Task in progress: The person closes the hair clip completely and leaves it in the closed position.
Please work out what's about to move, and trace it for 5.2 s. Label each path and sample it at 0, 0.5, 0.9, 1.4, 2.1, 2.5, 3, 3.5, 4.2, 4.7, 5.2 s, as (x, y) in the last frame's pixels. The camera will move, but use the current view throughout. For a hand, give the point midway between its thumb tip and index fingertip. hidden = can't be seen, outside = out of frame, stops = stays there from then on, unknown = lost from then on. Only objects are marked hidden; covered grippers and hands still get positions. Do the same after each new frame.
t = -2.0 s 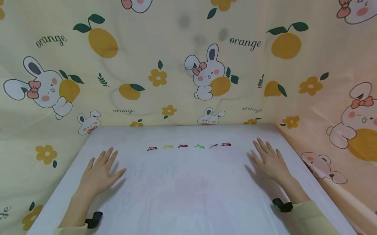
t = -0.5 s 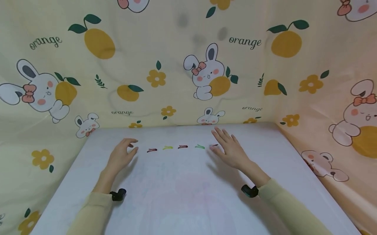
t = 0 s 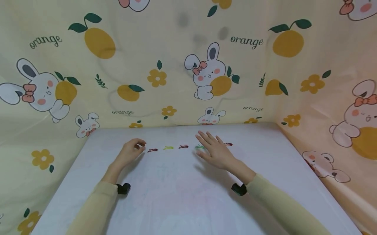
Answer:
red hair clip: (153, 150) (153, 150) (153, 150) (154, 150) (158, 145) (162, 142) (173, 140) (186, 140) (189, 141) (189, 141) (188, 144)
left hand: (148, 146) (153, 149) (154, 151) (156, 151) (159, 146) (163, 143) (175, 141) (186, 138) (190, 142) stops

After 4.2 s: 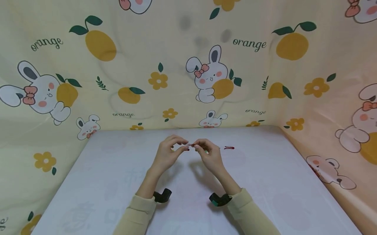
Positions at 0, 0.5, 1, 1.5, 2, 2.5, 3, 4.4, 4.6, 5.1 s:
red hair clip: (190, 145) (190, 145) (189, 148) (189, 149) (189, 148) (186, 148) (183, 149) (162, 152) (161, 156) (159, 158)
left hand: (191, 145) (191, 147) (190, 148) (190, 149) (190, 148) (189, 149) (186, 149) (165, 152) (162, 155) (160, 158)
right hand: (197, 145) (197, 145) (196, 147) (196, 148) (195, 148) (195, 147) (192, 147) (168, 153) (167, 156) (165, 159)

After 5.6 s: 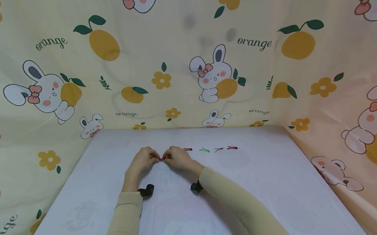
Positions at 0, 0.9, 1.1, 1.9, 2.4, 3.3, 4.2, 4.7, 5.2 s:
yellow hair clip: hidden hidden hidden (172, 150) (172, 150) (173, 150) (175, 145) (180, 140) (185, 140)
left hand: (162, 160) (163, 159) (163, 157) (168, 146) (172, 148) (173, 150) (175, 146) (181, 140) (187, 139)
right hand: (167, 160) (168, 159) (169, 157) (179, 145) (180, 143) (179, 149) (181, 145) (186, 140) (192, 141)

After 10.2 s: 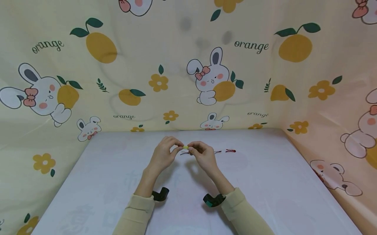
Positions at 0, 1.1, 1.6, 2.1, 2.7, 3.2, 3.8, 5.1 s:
yellow hair clip: (186, 148) (185, 147) (184, 149) (178, 151) (174, 157) (173, 161) stops
left hand: (186, 147) (185, 147) (184, 149) (179, 152) (174, 157) (173, 162) (173, 162) (180, 153)
right hand: (192, 147) (190, 147) (189, 149) (183, 151) (179, 157) (179, 161) (179, 162) (190, 148)

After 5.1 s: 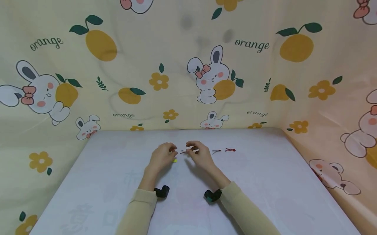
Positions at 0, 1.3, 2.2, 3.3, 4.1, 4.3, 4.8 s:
red hair clip: (184, 152) (186, 151) (186, 148) (192, 141) stops
left hand: (180, 151) (185, 153) (185, 149) (191, 141) stops
right hand: (190, 147) (193, 152) (193, 148) (198, 142) stops

